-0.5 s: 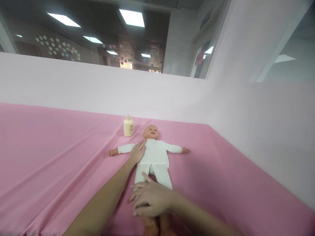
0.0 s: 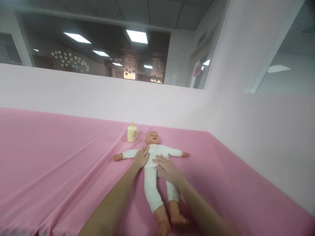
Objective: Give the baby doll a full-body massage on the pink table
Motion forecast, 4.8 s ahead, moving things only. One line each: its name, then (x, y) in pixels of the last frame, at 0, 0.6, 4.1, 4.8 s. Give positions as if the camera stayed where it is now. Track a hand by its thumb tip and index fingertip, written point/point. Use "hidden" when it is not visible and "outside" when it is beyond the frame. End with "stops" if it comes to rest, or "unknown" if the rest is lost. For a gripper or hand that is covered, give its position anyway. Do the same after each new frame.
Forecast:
left hand: (148, 153)/(149, 147) (149, 152)/(149, 147) (143, 150)/(147, 143) (144, 147)/(143, 141)
right hand: (157, 166)/(153, 160) (160, 190)/(158, 175) unknown

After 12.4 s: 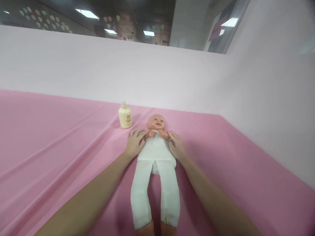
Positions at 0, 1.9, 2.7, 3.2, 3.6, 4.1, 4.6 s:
left hand: (142, 139)/(148, 132) (140, 137)/(140, 125) (139, 134)/(131, 126) (141, 137)/(141, 129) (142, 141)/(147, 133) (140, 135)/(135, 130) (140, 139)/(139, 129)

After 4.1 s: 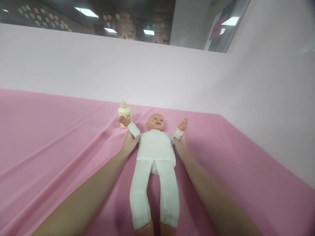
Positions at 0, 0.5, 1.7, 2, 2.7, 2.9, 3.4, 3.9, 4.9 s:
right hand: (175, 137)/(178, 130) (173, 140)/(171, 132) (179, 135)/(186, 129) (184, 133)/(195, 126) (182, 132)/(187, 123) (180, 133)/(185, 124) (176, 136)/(178, 126) (172, 139)/(168, 130) (170, 141)/(167, 130)

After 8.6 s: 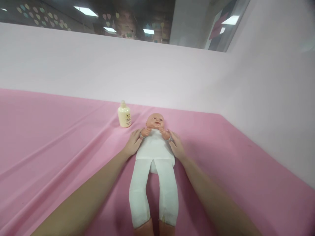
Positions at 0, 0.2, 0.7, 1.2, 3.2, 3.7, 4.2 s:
left hand: (142, 136)/(145, 128) (141, 136)/(145, 128) (144, 136)/(146, 129) (143, 137)/(145, 130) (137, 139)/(145, 128) (139, 133)/(132, 126) (137, 137)/(134, 123)
right hand: (170, 141)/(168, 129) (170, 140)/(168, 129) (170, 141)/(168, 130) (171, 141)/(167, 130) (172, 142)/(166, 132) (177, 136)/(181, 130) (173, 139)/(170, 130)

